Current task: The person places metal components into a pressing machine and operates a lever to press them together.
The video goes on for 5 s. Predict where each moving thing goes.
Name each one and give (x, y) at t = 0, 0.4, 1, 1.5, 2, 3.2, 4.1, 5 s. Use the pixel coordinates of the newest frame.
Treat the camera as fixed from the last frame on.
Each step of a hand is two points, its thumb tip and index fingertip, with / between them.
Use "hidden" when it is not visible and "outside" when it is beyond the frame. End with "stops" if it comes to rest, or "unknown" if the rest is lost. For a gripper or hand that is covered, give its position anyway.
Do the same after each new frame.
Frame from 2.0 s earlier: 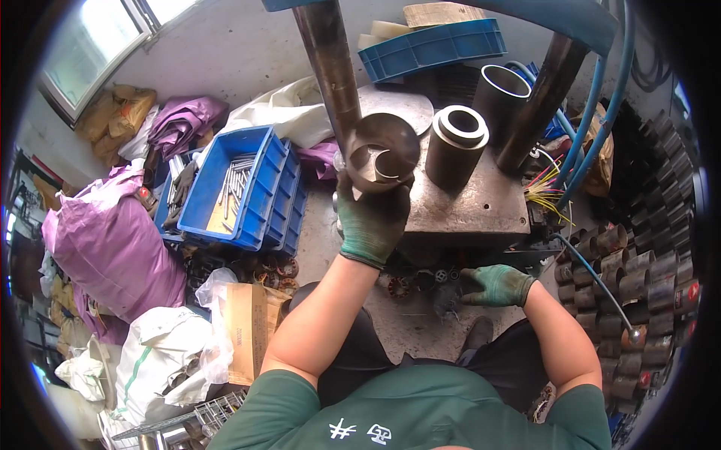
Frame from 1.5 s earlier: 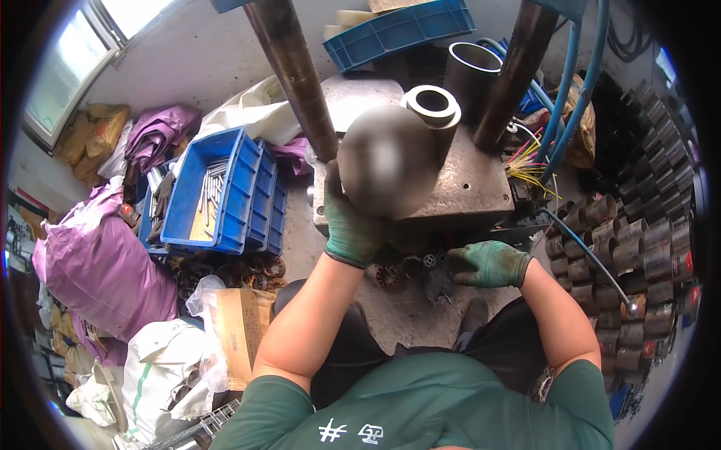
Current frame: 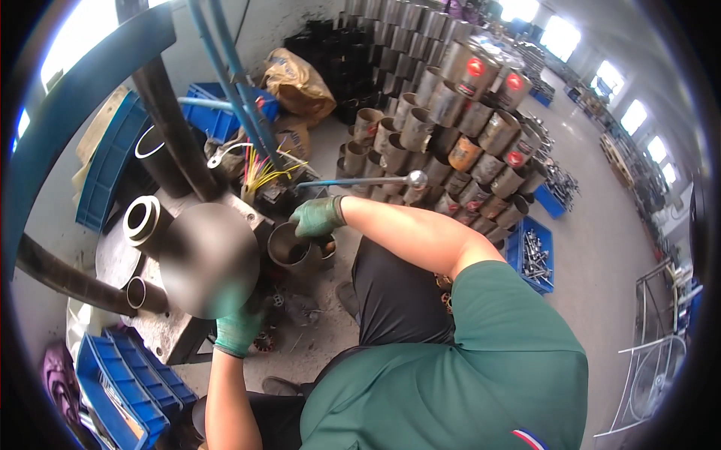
brownish steel motor casing: (293, 252) (433, 181) (536, 195) stops
wide thick steel support sleeve: (151, 228) (151, 228) (151, 228) (151, 228) (151, 228) (222, 211) (212, 231) (200, 245)
thick-walled steel pusher cylinder: (139, 218) (139, 218) (139, 218) (139, 218) (139, 218) hidden hidden (280, 195)
stator with yellow wires: hidden hidden hidden hidden hidden (179, 246) (165, 308) (161, 310)
left hand: (262, 303)/(250, 271) (281, 310)/(276, 293) (271, 324)/(264, 307) (276, 317)/(268, 300) (214, 281)/(205, 265) (187, 251)/(168, 242) (193, 287)/(176, 271) (246, 239)/(213, 217)
right hand: (306, 236)/(303, 238) (449, 174)/(447, 178) (543, 192)/(541, 196) (520, 205)/(511, 207) (305, 226)/(299, 216) (227, 187)/(231, 162) (224, 185)/(212, 194) (284, 163)/(279, 168)

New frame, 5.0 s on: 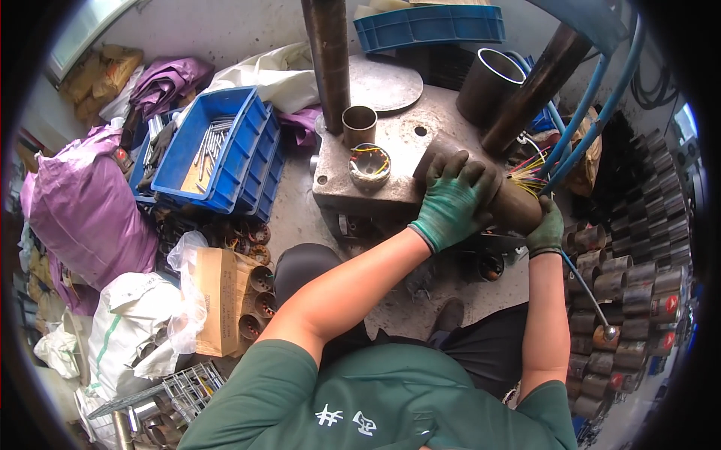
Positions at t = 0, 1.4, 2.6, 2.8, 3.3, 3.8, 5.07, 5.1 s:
wide thick steel support sleeve: (448, 166) (437, 140) (436, 114) stops
thick-walled steel pusher cylinder: (515, 207) (497, 165) stops
stator with yellow wires: (370, 166) (370, 166) (373, 162) (420, 200) (510, 267) (524, 366) (508, 383) (506, 374)
left hand: (486, 211)/(491, 170) (420, 133)/(409, 96) (371, 186)/(372, 171) (395, 219)/(409, 207) (425, 231)/(429, 206) (374, 154)/(371, 144) (332, 143)/(334, 135) (320, 146)/(325, 137)
right hand: (544, 195)/(536, 192) (538, 177)/(536, 166) (443, 251)/(442, 236) (444, 225)/(439, 219) (509, 268)/(514, 260) (525, 367)/(532, 362) (508, 375)/(512, 376) (506, 373)/(509, 373)

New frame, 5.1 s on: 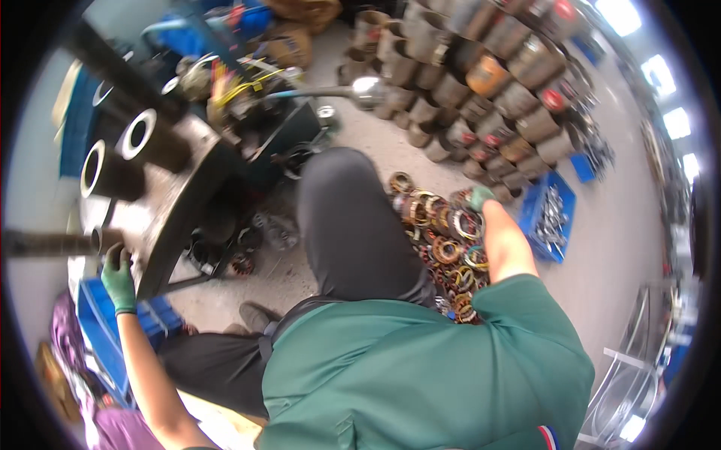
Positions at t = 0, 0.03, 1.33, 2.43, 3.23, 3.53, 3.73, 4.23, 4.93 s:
steel motor casing with red label: hidden hidden (233, 337) (130, 376) (75, 173) (81, 161) stops
left hand: (118, 265)/(115, 258) (116, 276)/(113, 268) (269, 360)/(252, 366) (140, 409)/(131, 380) (52, 192)/(60, 193) (67, 162)/(66, 172) (73, 157)/(68, 167) (71, 164)/(67, 174) (74, 161)/(65, 167)
right hand: (454, 197)/(459, 191) (450, 197)/(454, 192) (243, 213)/(236, 210) (234, 245)/(217, 245) (207, 257)/(208, 237) (203, 251)/(204, 234) (196, 243)/(192, 226) (179, 215)/(172, 201) (173, 142)/(173, 106)

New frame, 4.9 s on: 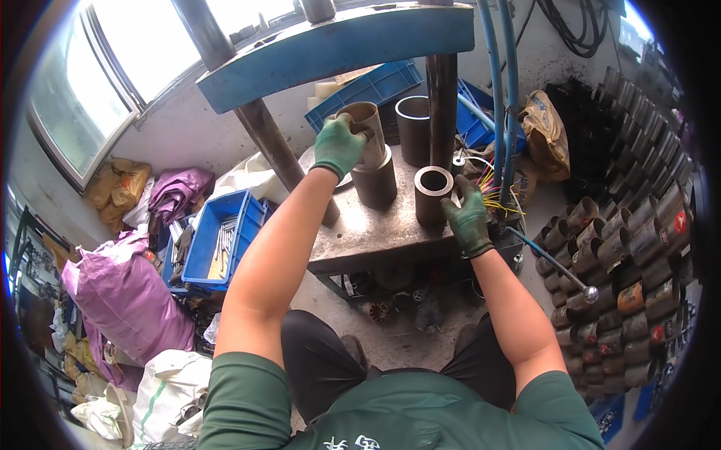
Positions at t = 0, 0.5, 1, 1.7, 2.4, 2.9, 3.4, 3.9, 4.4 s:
thick-walled steel pusher cylinder: (433, 197) (433, 197) (433, 197) (433, 197) (433, 197) (439, 207) (367, 114) (363, 87) (379, 78)
press lever with ball knob: (552, 260) (536, 250) (545, 213) (534, 203) (446, 297) stops
left hand: (367, 132)/(350, 124) (368, 136)/(352, 123) (371, 215)/(363, 201) (345, 203)/(346, 204) (358, 214)/(359, 199) (353, 210)/(350, 197) (350, 205)/(346, 191) (344, 204)/(341, 192) (335, 202)/(329, 190)
right hand: (444, 201)/(459, 177) (547, 262)/(545, 244) (573, 160)/(582, 154) (577, 143)/(590, 147) (461, 228)/(491, 188) (433, 216)/(463, 189) (375, 117)/(393, 80) (356, 85)/(378, 59) (370, 77)/(388, 60)

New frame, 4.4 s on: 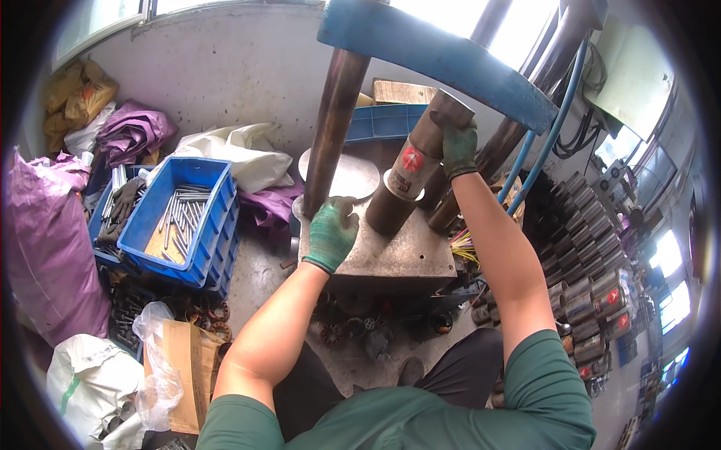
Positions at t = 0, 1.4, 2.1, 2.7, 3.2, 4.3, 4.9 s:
thick-walled steel pusher cylinder: (443, 121) (429, 137) (429, 137) (429, 137) (429, 137) (429, 137) hidden
small thin-walled steel tube: (337, 209) (332, 216) (425, 99) (423, 105) (420, 107) (410, 122) (405, 131)
press lever with ball knob: (558, 326) (558, 326) (564, 300) (530, 314) (523, 314) stops
left hand: (354, 216)/(353, 203) (347, 228)/(334, 223) (448, 118)/(437, 96) (446, 122)/(410, 99) (441, 124)/(403, 98) (432, 139)/(399, 108) (428, 145)/(396, 113)
right hand: (434, 116)/(450, 109) (525, 283)/(532, 282) (532, 338)/(526, 325) (511, 370)/(517, 370) (506, 364)/(512, 366) stops

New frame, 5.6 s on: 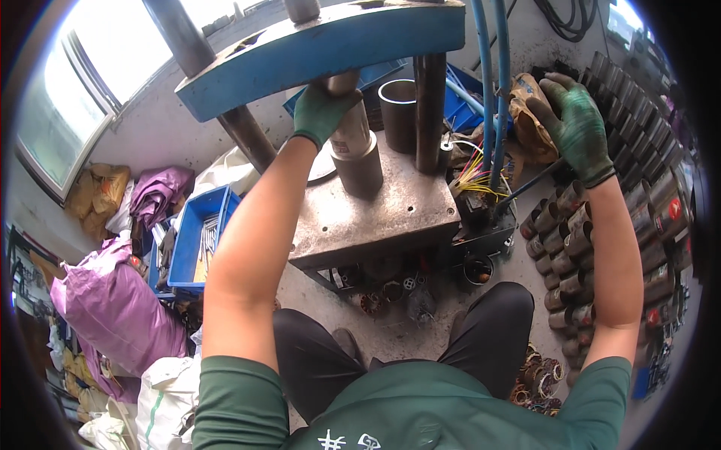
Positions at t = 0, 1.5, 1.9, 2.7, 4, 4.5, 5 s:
steel motor casing with red label: (350, 127) (350, 127) (350, 127) (364, 115) (415, 217) (359, 212) (344, 211)
small thin-walled steel tube: (342, 85) (401, 238) (357, 217) (286, 201) (296, 200) stops
press lever with ball knob: (536, 179) (529, 239) stops
left hand: (359, 95)/(325, 75) (426, 254)/(427, 240) (392, 227)/(389, 217) (327, 197)/(320, 192) (409, 250)/(383, 206) (320, 209)/(368, 199) (372, 222)/(351, 198)
right hand: (529, 103)/(545, 83) (497, 237)/(485, 211) (363, 139)/(352, 111) (336, 110)/(362, 62) (445, 205)/(410, 208) (405, 242)/(410, 208) (409, 239)/(400, 227)

